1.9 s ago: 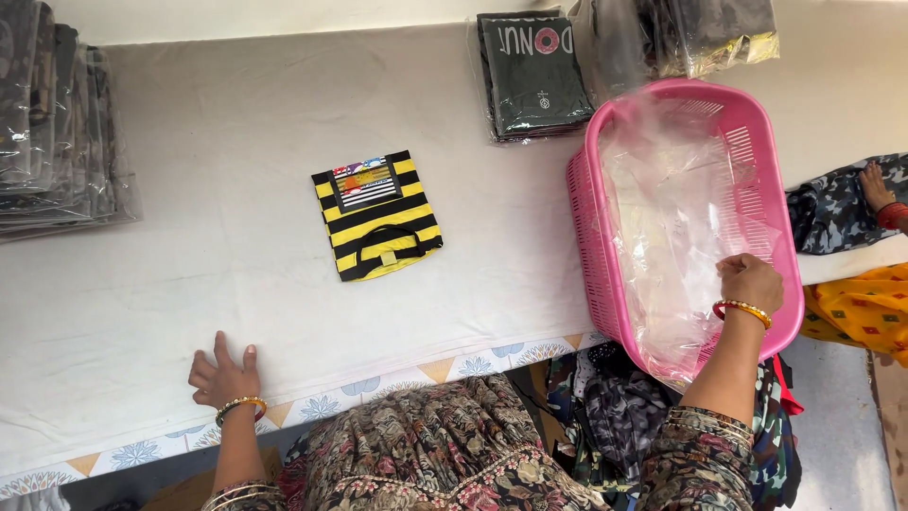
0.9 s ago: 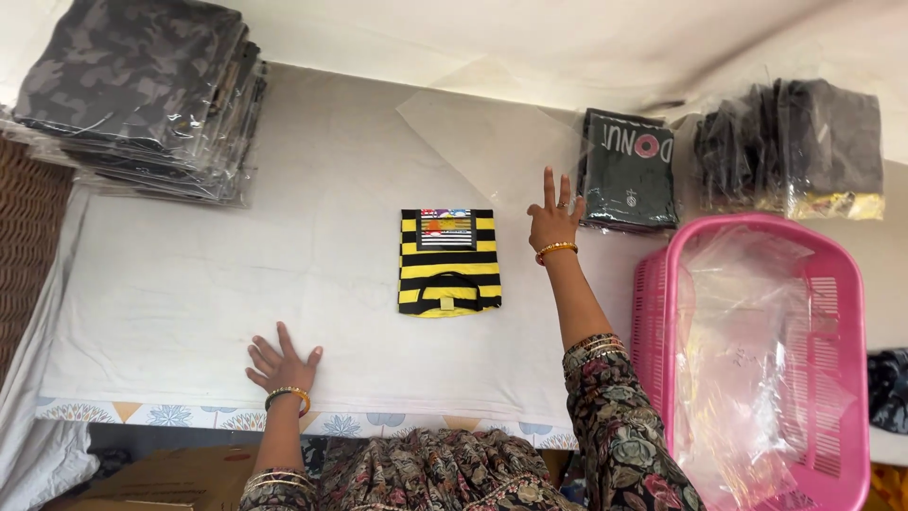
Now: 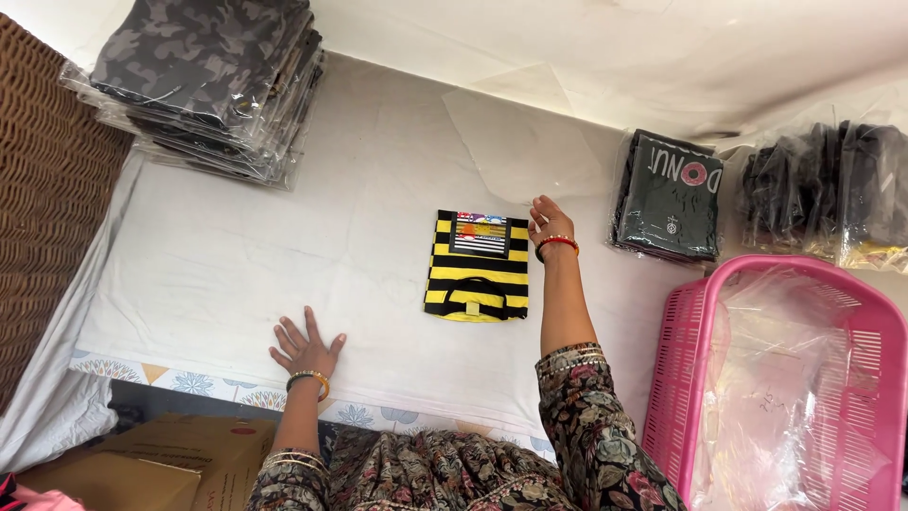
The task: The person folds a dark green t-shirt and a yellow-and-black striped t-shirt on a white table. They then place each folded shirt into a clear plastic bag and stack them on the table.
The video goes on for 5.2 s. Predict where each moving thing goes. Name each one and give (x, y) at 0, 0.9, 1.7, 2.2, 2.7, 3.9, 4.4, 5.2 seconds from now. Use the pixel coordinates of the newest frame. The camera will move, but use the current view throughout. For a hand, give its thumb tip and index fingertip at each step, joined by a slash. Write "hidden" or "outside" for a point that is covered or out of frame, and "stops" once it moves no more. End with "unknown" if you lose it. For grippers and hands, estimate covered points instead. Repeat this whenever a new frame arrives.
yellow-and-black striped t-shirt: (478, 267) (478, 267) (475, 268) (471, 269) (486, 276) (538, 326) (554, 325) (513, 330)
clear plastic bag: (522, 139) (406, 246) (348, 261) (348, 261) (348, 261) (454, 161) (459, 267) (437, 266)
left hand: (345, 335)/(305, 307) (359, 300)/(349, 282) (445, 292)/(423, 267) (457, 290)/(445, 277) (399, 354)/(420, 317) (458, 226)/(477, 186) (432, 323)/(411, 282) (442, 331)/(462, 327)
right hand: (535, 203)/(540, 198) (501, 323)/(509, 312) (499, 285)/(513, 277) (485, 288)/(491, 264) (490, 294)/(494, 278) (536, 342)/(546, 319) (552, 345)/(563, 321) (522, 369)/(519, 330)

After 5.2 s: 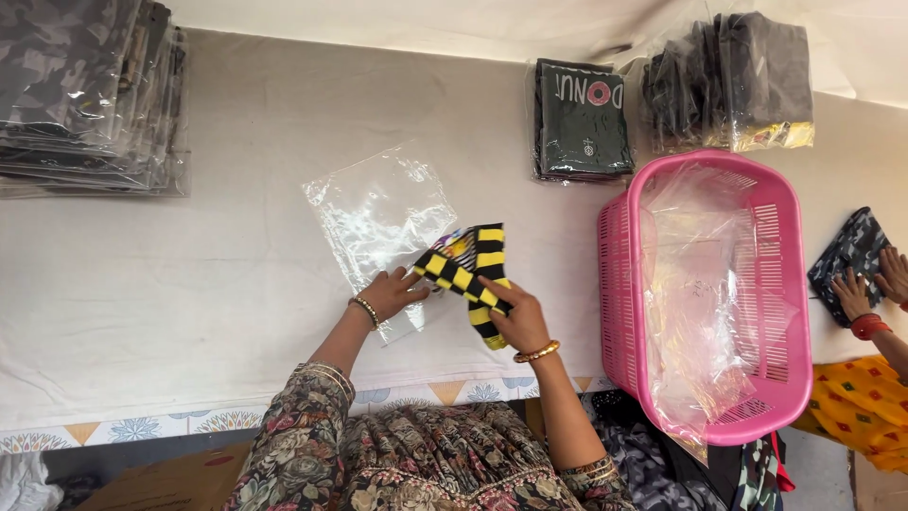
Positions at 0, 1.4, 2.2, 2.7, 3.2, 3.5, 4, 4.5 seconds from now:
yellow-and-black striped t-shirt: (474, 278) (464, 285) (458, 283) (450, 294) (457, 296) (446, 262) (444, 267) (434, 253)
clear plastic bag: (383, 234) (419, 223) (426, 228) (424, 231) (424, 231) (419, 207) stops
left hand: (405, 298)/(424, 289) (450, 300)/(470, 288) (439, 344)/(438, 321) (454, 326)/(437, 325) (451, 335)/(444, 326) (438, 300)/(425, 283) (432, 305)/(411, 292) (451, 303)/(440, 290)
right hand: (491, 314)/(479, 277) (471, 311)/(479, 283) (449, 314)/(449, 301) (482, 307)/(497, 291) (496, 294)/(507, 286) (486, 262)/(495, 250) (479, 277)/(492, 267) (458, 301)/(458, 284)

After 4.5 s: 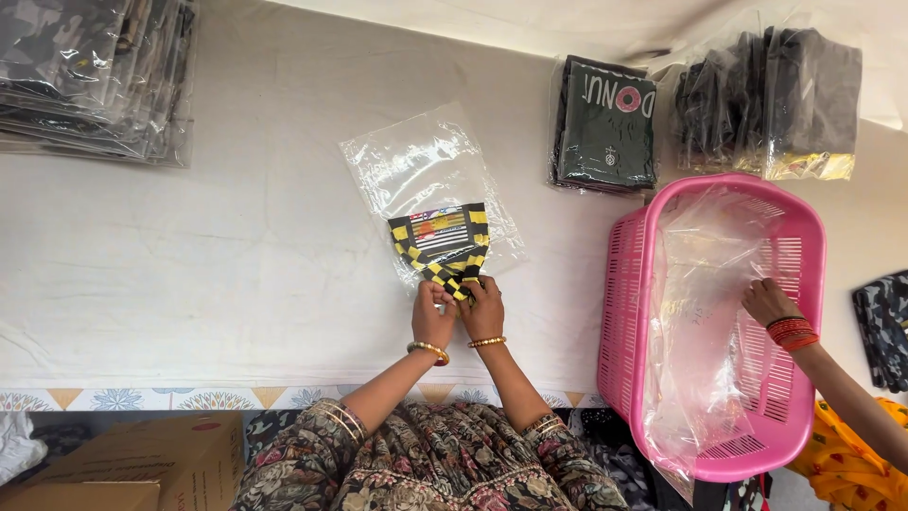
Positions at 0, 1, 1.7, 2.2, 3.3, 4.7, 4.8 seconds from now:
yellow-and-black striped t-shirt: (441, 248) (425, 187) (432, 192) (441, 190) (441, 191) (446, 175) (446, 175)
clear plastic bag: (431, 196) (432, 195) (439, 206) (448, 205) stops
left hand: (454, 302)/(444, 287) (465, 291)/(460, 258) (470, 308)/(461, 268) (471, 315)/(470, 279) (432, 343)/(442, 308) (419, 287)/(406, 273) (413, 264)/(395, 257)
right hand: (461, 301)/(463, 283) (450, 231)/(449, 215) (474, 222)/(482, 201) (435, 223)/(459, 196) (450, 254)/(420, 240) (483, 277)/(476, 263) (513, 281)/(506, 276)

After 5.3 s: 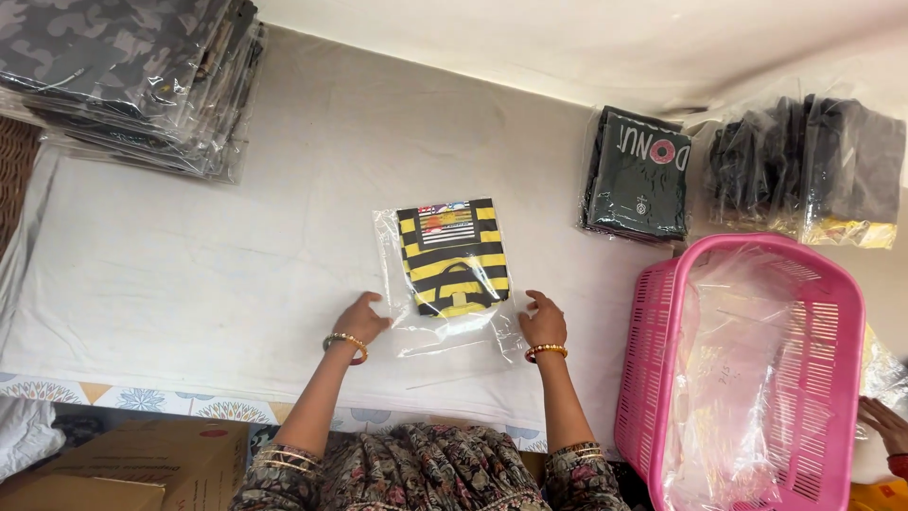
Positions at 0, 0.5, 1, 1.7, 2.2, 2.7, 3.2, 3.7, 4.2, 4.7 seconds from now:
yellow-and-black striped t-shirt: (453, 258) (447, 265) (447, 265) (451, 267) (451, 255) (444, 268) (441, 267) (508, 209) (650, 157) (657, 143)
clear plastic bag: (447, 278) (444, 285) (444, 285) (447, 290) (448, 258) (437, 270) (435, 271) (508, 212) (647, 155) (654, 142)
left hand: (392, 316)/(380, 294) (451, 264)/(439, 227) (446, 269)/(431, 231) (402, 329)/(399, 334) (394, 288)/(383, 297) (391, 307)/(378, 300) (394, 297)/(392, 296) (460, 246)/(450, 219) (586, 166)/(583, 130) (588, 170)/(571, 133)
right hand: (524, 312)/(529, 292) (456, 260)/(463, 228) (459, 271)/(463, 238) (507, 314)/(507, 321) (518, 285)/(524, 295) (501, 313)/(516, 311) (487, 303)/(486, 300) (533, 248)/(539, 242) (895, 369)/(886, 363) (678, 227)/(669, 240)

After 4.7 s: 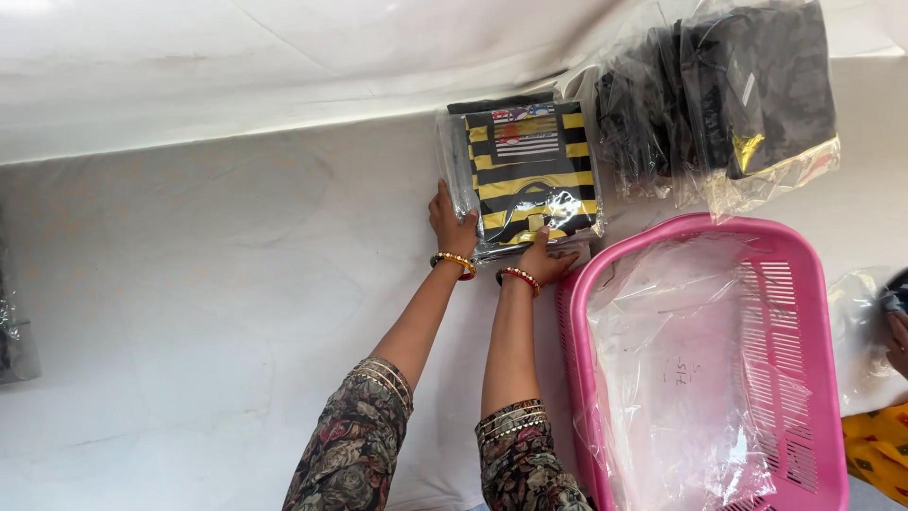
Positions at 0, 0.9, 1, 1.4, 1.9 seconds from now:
left hand: (474, 214)/(439, 180) (471, 214)/(452, 180) (470, 218)/(450, 188) (421, 327)/(407, 306) (349, 413)/(357, 399)
right hand: (592, 248)/(591, 258) (542, 228)/(555, 227) (540, 228)/(554, 227) (544, 231)/(556, 234) (454, 331)/(467, 317)

